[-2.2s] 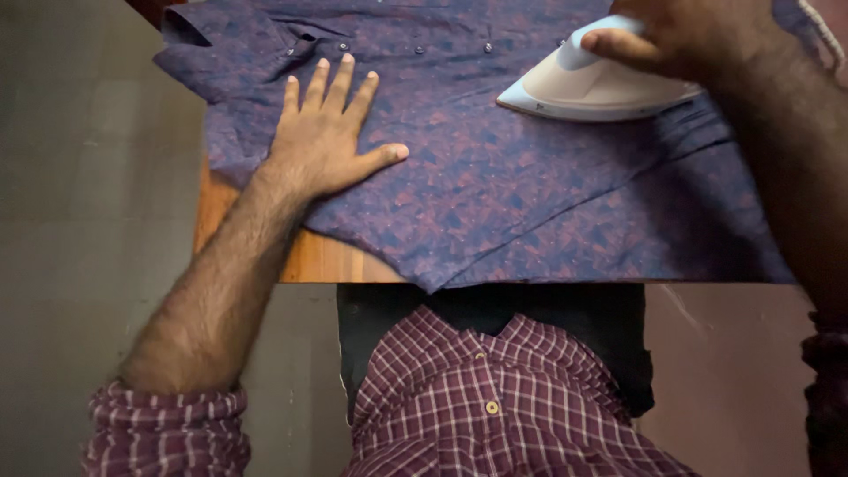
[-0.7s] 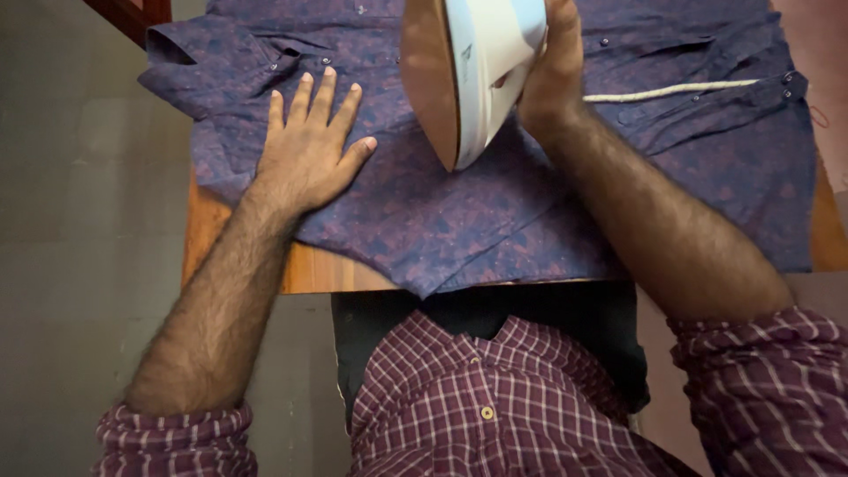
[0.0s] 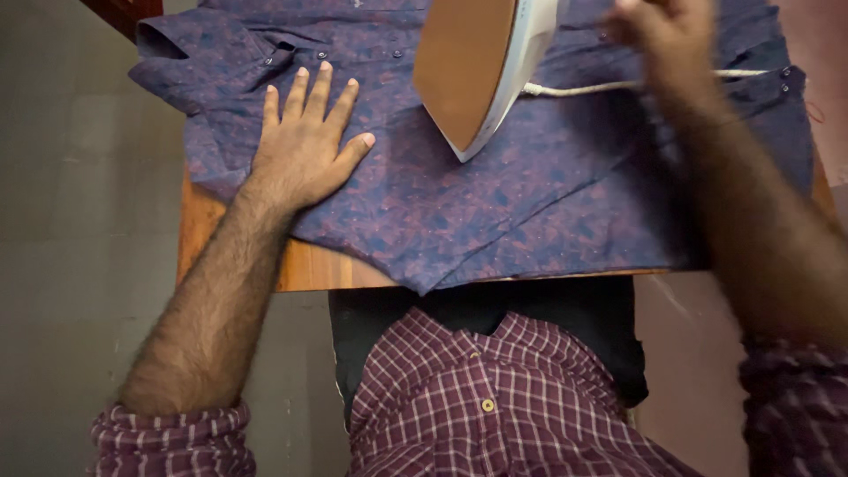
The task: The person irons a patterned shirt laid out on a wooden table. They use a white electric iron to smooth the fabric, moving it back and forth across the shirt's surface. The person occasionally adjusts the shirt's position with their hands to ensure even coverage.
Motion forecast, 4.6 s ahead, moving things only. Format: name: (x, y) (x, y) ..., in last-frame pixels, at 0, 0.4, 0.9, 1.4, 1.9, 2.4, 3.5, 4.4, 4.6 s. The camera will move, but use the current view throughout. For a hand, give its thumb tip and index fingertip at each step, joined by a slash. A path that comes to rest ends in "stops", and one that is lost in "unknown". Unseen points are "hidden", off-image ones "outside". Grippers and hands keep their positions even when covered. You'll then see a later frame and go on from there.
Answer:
left hand: (369, 139)/(349, 81) (368, 138)/(349, 79) (369, 139)/(349, 80) (370, 139)/(350, 80) (366, 140)/(346, 80) (365, 139)/(345, 80) (443, 270)/(427, 247) (426, 267)/(412, 259) (425, 268)/(413, 263)
right hand: outside/(630, 12) (779, 73)/(776, 73) (782, 10)/(778, 20) outside/(764, 3) (754, 82)/(763, 65) (765, 49)/(765, 39) (780, 104)/(800, 76) (742, 88)/(751, 79) (732, 94)/(752, 83)

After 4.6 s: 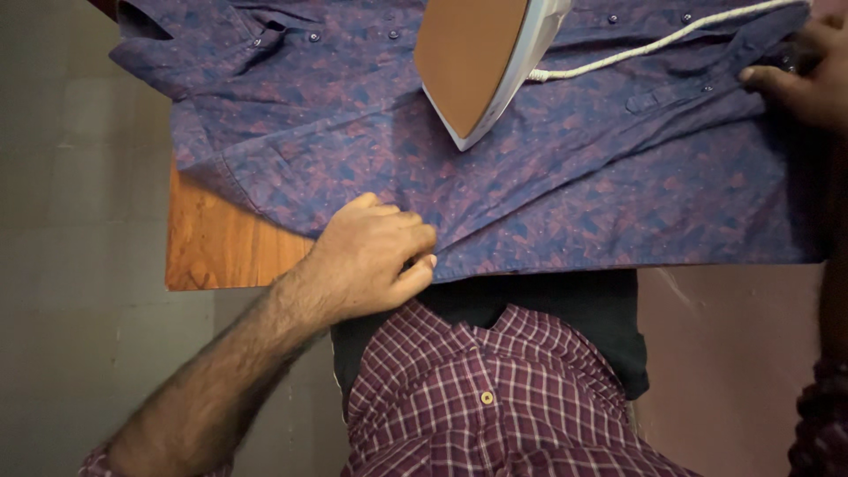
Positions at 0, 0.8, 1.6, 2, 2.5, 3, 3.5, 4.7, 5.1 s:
left hand: (429, 264)/(416, 258) (433, 264)/(418, 259) (430, 262)/(417, 259) (431, 259)/(416, 257) (426, 247)/(412, 250) (426, 246)/(413, 251) (431, 252)/(418, 251) (463, 256)/(436, 245) (444, 224)/(409, 144)
right hand: (748, 76)/(770, 64) (731, 87)/(738, 78) (742, 89)/(749, 79) (703, 131)/(714, 117) (679, 149)/(696, 123) (674, 141)/(671, 117) (682, 144)/(674, 117) (685, 153)/(682, 135) (711, 143)/(714, 117)

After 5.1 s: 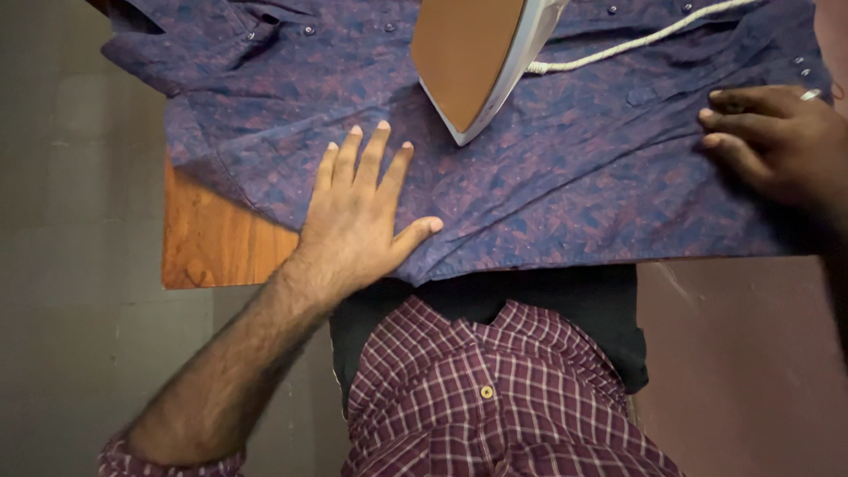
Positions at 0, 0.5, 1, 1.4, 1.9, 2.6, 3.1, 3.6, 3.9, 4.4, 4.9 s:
white and blue electric iron: (484, 54) (484, 54) (484, 54) (493, 35) (419, 139) (546, 74) (617, 42) (655, 37) (600, 73) (478, 198) (599, 149)
left hand: (438, 223)/(403, 143) (418, 264)/(372, 151) (364, 224)/(298, 153) (369, 226)/(285, 150) (365, 230)/(262, 145) (365, 227)/(274, 150) (365, 230)/(277, 154) (366, 228)/(276, 153) (363, 227)/(281, 151) (350, 213)/(283, 150) (351, 212)/(287, 150)
right hand: (704, 140)/(706, 114) (738, 121)/(750, 113) (632, 80)/(667, 3) (558, 1)/outside (415, 143)/(384, 89) (547, 65)/(555, 11) (619, 43)/outside (660, 43)/outside (611, 71)/(639, 8) (469, 220)/(473, 158) (597, 158)/(617, 97)

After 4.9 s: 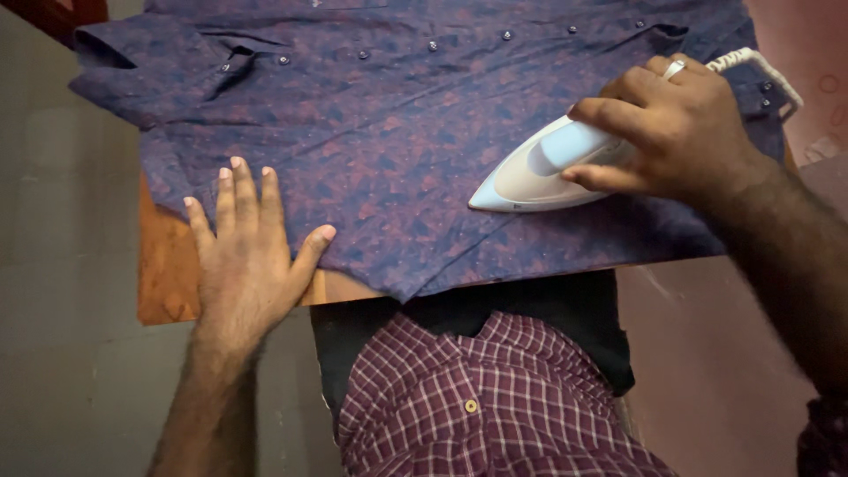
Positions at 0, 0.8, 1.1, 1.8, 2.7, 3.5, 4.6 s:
white and blue electric iron: (563, 162) (667, 126) (742, 26) (432, 93) (469, 105) (512, 81) (511, 86)
left hand: (329, 231)/(261, 173) (330, 233)/(262, 173) (329, 233)/(259, 174) (312, 244)/(245, 180) (273, 234)/(235, 178) (393, 97)/(378, 21) (202, 188)/(122, 140)
right hand: (565, 169)/(579, 110) (677, 124)/(712, 67) (686, 99)/(720, 45) (422, 86)/(441, 8) (446, 98)/(481, 44) (490, 66)/(532, 18) (493, 73)/(533, 26)

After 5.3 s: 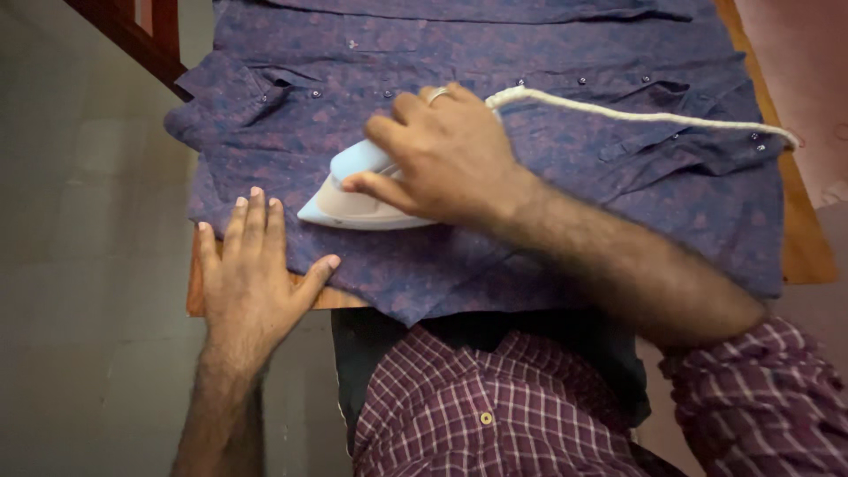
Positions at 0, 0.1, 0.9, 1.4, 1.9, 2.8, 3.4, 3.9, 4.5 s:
white and blue electric iron: (387, 186) (377, 189) (549, 109) (492, 114) (367, 170) (514, 103) (570, 94) (524, 108) (412, 212)
left hand: (334, 259)/(270, 201) (335, 262)/(264, 199) (338, 263)/(265, 200) (337, 264)/(262, 200) (339, 270)/(240, 188) (339, 267)/(254, 196) (338, 264)/(257, 196) (315, 244)/(271, 190) (296, 239)/(266, 191)
right hand: (348, 189)/(387, 138) (337, 192)/(375, 146) (527, 94)/(571, 59) (459, 101)/(506, 57) (318, 175)/(353, 127) (485, 89)/(530, 51) (556, 79)/(593, 41) (508, 94)/(549, 49) (379, 227)/(409, 173)

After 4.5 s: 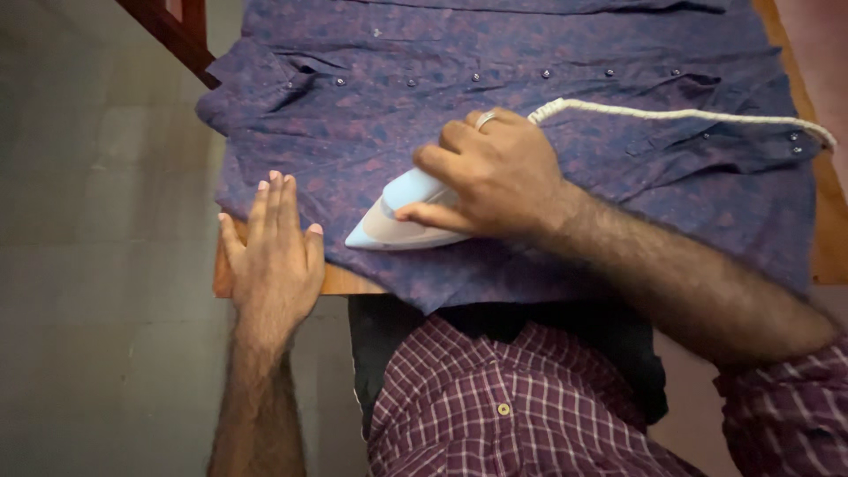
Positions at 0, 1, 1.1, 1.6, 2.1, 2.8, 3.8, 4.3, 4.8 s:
white and blue electric iron: (435, 203) (523, 149) (482, 185) (482, 226) (596, 181) (643, 171) (559, 205) (643, 176) (644, 176)
left hand: (316, 228)/(288, 179) (314, 231)/(300, 185) (314, 231)/(302, 185) (312, 230)/(302, 183) (308, 228)/(298, 182) (340, 235)/(313, 189) (432, 295)/(370, 203) stops
right hand: (401, 217)/(432, 164) (499, 146)/(542, 93) (459, 191)/(498, 135) (457, 242)/(494, 188) (582, 182)/(622, 126) (623, 162)/(674, 117) (538, 210)/(574, 156) (626, 168)/(675, 121) (626, 163)/(677, 120)

